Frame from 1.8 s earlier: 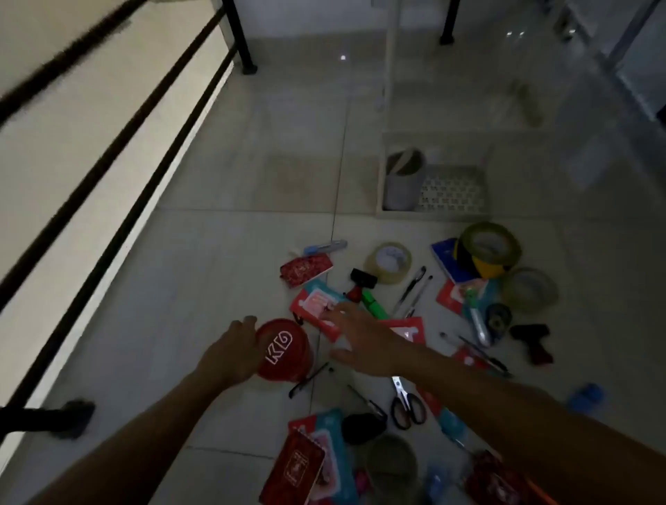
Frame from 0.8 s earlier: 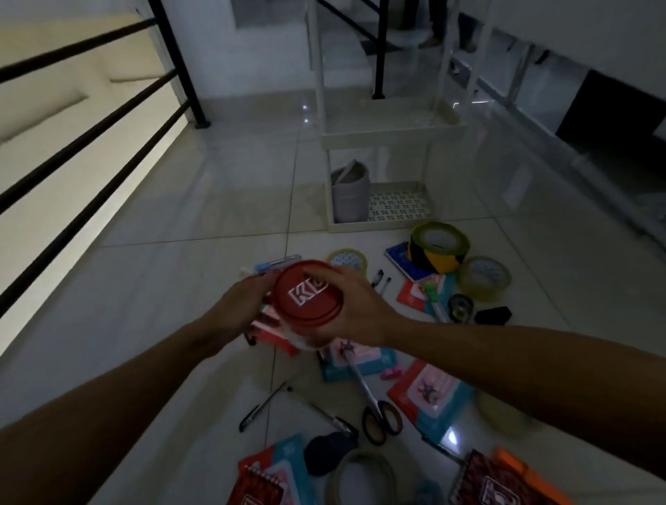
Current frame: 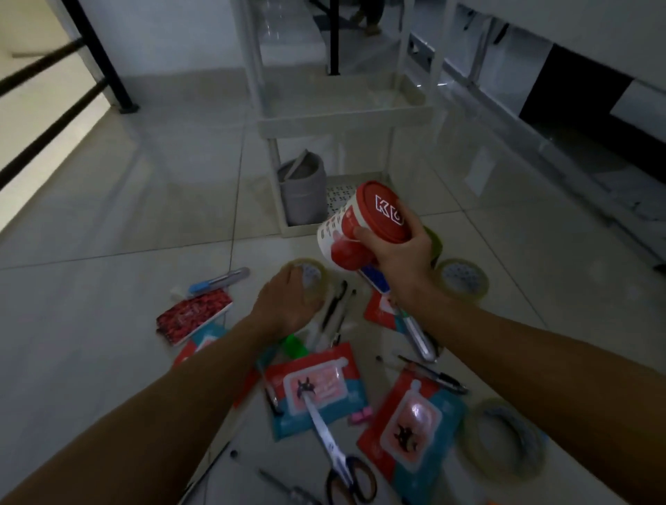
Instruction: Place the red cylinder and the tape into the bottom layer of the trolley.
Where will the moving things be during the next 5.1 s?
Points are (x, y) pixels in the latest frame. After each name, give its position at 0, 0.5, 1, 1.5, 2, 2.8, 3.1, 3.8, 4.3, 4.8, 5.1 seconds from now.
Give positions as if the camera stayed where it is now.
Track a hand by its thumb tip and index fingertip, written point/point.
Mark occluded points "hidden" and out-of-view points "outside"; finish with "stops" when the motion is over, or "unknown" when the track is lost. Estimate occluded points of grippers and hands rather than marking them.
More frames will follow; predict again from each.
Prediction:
red KD cylinder tub: (361, 226) (365, 194) (362, 179) (347, 188) stops
yellow and black striped tape roll: (433, 246) (433, 246) (433, 246) (433, 246) (392, 245) (408, 247) (418, 255) (425, 228) (396, 190) (381, 181) (379, 177)
left hand: (326, 296)/(302, 264) (335, 273)/(313, 251) (331, 277)/(312, 256) (331, 278)/(312, 256) (332, 277)/(310, 246) (389, 260)/(391, 264) (411, 249)/(417, 250) (362, 250)/(358, 253) (338, 279)/(318, 264) stops
right hand: (354, 230)/(394, 202) (348, 201)/(390, 175) (342, 183)/(381, 164) (331, 194)/(379, 169) (386, 247)/(392, 236) (420, 272)/(414, 246) (424, 268)/(428, 247) (422, 241)/(448, 224) (388, 208)/(414, 193) (377, 194)/(398, 184) (376, 189)/(391, 179)

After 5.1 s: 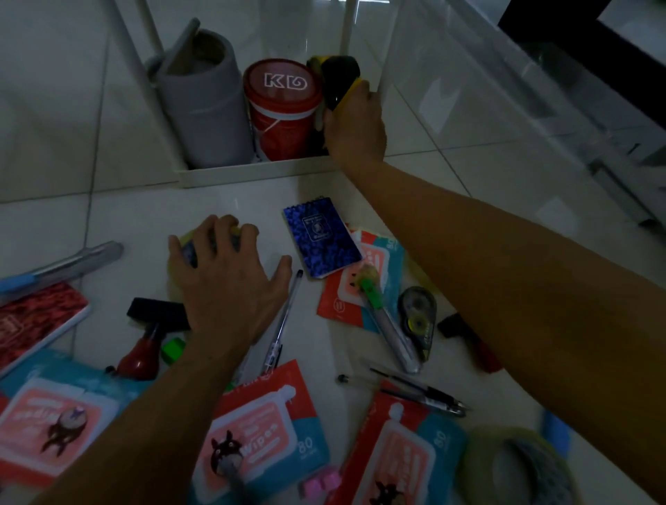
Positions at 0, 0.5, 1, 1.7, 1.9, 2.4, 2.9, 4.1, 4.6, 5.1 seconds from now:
yellow and black striped tape roll: (335, 85) (348, 104) stops
clear yellowish tape roll: (203, 250) (203, 250) (214, 258) (225, 157) (206, 6) outside outside outside outside outside
clear yellowish tape roll: (456, 243) (456, 243) (439, 249) (438, 238) (424, 180) (382, 39) outside outside outside outside
left hand: (282, 257)/(247, 238) (290, 259)/(234, 207) (230, 304)/(218, 280) (234, 229)/(238, 207) (236, 111)/(226, 62) outside outside (211, 0)/outside (228, 290)/(223, 278) (289, 395)/(280, 375)
right hand: (329, 108)/(351, 94) (371, 187)/(373, 169) (440, 285)/(436, 255) (453, 283)/(440, 245) (439, 228)/(437, 184) (387, 83)/(395, 15) outside outside (415, 271)/(410, 218) outside/(478, 463)

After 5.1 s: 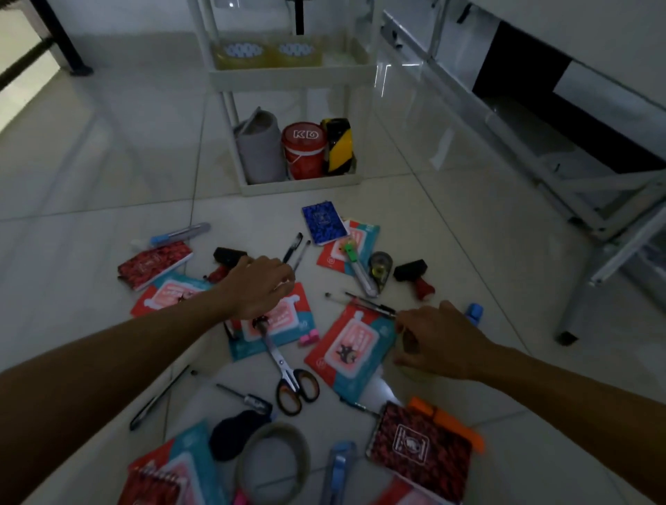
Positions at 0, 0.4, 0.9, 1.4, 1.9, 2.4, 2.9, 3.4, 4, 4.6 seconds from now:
clear tape roll: (414, 349) (414, 344) (408, 299) (411, 283) (394, 180) (348, 27) (332, 1) (340, 43) (347, 48) (344, 48)
pale clear tape roll: (273, 463) (273, 463) (274, 431) (299, 303) (304, 185) (280, 19) (256, 1) (284, 5) (274, 18) (277, 36)
left hand: (293, 283)/(291, 283) (280, 400)/(283, 369) (291, 396)/(302, 383) (284, 303)/(279, 314) (285, 198)/(288, 190) (274, 27)/(266, 16) (247, 17)/(249, 12) (266, 26)/(268, 7) (272, 37)/(262, 29) (279, 44)/(272, 38)
right hand: (390, 360)/(396, 330) (407, 349)/(391, 332) (399, 318)/(384, 296) (432, 311)/(408, 284) (425, 207)/(406, 190) (368, 54)/(358, 27) (349, 21)/(333, 16) (338, 69)/(332, 45) (332, 79)/(332, 62) (334, 92)/(332, 69)

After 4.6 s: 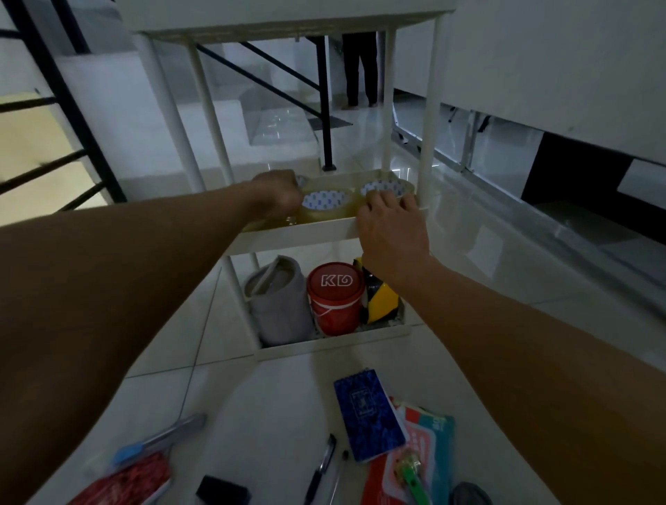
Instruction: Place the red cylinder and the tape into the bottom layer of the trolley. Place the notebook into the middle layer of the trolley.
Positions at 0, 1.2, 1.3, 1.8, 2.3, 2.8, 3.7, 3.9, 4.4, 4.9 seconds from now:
pale clear tape roll: (299, 184) (283, 191) stops
blue patterned notebook: (369, 413) (363, 411) (362, 408) (348, 413) (346, 436) (335, 449) (364, 454) (356, 468) outside outside
red patterned notebook: (123, 483) (123, 483) (123, 483) (126, 484) (136, 475) (145, 466) (132, 485) (132, 500) outside outside
left hand: (302, 193)/(294, 185) (293, 494)/(302, 486) outside outside outside (117, 502)/outside outside outside outside outside
right hand: (373, 241)/(368, 215) (379, 460)/(379, 435) (362, 460)/(373, 422) (348, 467)/(349, 417) outside/(362, 423) outside/(343, 410) (366, 481)/(384, 416) outside/(378, 435) outside outside

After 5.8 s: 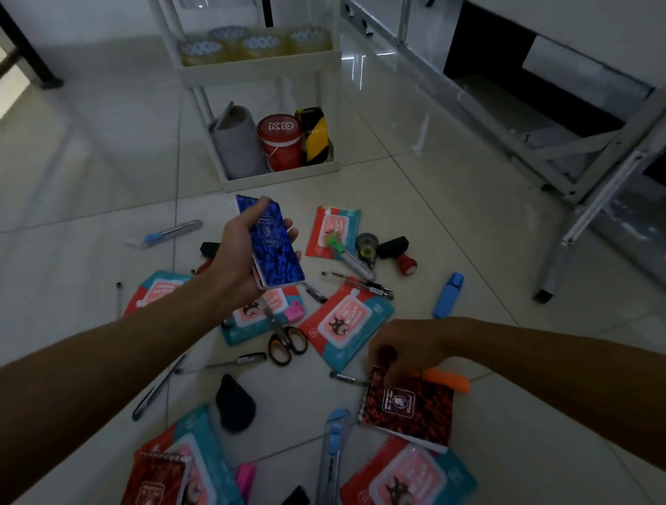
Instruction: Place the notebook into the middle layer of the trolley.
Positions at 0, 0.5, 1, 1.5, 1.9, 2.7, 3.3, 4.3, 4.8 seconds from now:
blue patterned notebook: (271, 242) (262, 255) (188, 228) (111, 262) (43, 292) hidden hidden (249, 56) hidden
red patterned notebook: (407, 406) (303, 258) (225, 259) (80, 321) (71, 330) hidden hidden hidden hidden
red patterned notebook: (156, 481) (156, 481) (156, 481) outside (135, 458) (194, 279) (233, 239) (285, 58) outside
left hand: (271, 201)/(295, 215) (256, 205)/(305, 226) (231, 235)/(251, 230) (72, 265)/(132, 286) (88, 285)/(125, 294) (171, 217)/(236, 238) (219, 190)/(259, 211) (208, 32)/(221, 50) outside
right hand: (384, 384)/(373, 372) (318, 234)/(310, 240) (255, 219)/(260, 227) (154, 497)/(174, 426) (167, 425)/(174, 409) (211, 225)/(212, 221) (304, 223)/(282, 243) (309, 92)/(298, 104) outside

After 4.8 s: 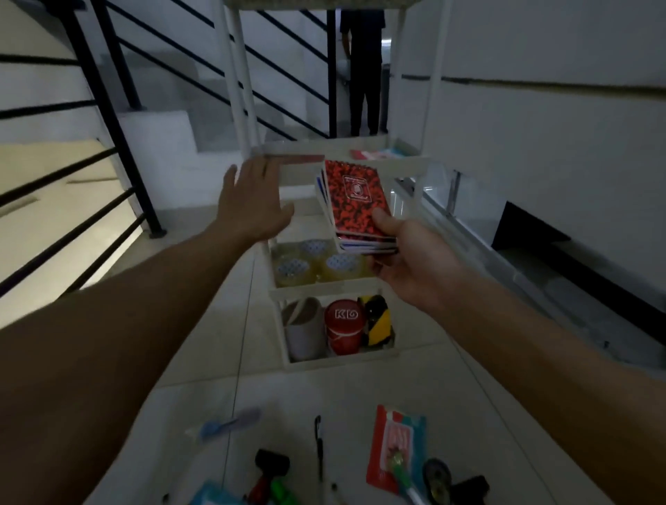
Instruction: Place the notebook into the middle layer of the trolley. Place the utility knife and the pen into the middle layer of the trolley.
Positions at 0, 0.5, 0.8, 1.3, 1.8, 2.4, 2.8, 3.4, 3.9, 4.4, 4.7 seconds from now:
red patterned notebook: (357, 202) (301, 115) (285, 127) (287, 141) (283, 145) hidden hidden hidden hidden hidden hidden
green utility knife in clear wrapper: (405, 480) (405, 480) (405, 480) (405, 480) (405, 480) (405, 480) (411, 485) outside outside outside outside
left hand: (292, 204)/(273, 154) (291, 204)/(271, 156) (290, 206)/(271, 159) (293, 205)/(272, 156) (291, 205)/(271, 152) (316, 380)/(313, 377) (261, 478)/(261, 464) outside outside outside outside
right hand: (371, 215)/(363, 223) (314, 97)/(329, 106) (294, 108)/(314, 117) (285, 136)/(300, 130) (308, 152)/(307, 160) (379, 431)/(386, 430) (393, 486)/(396, 450) outside/(424, 479) outside outside outside

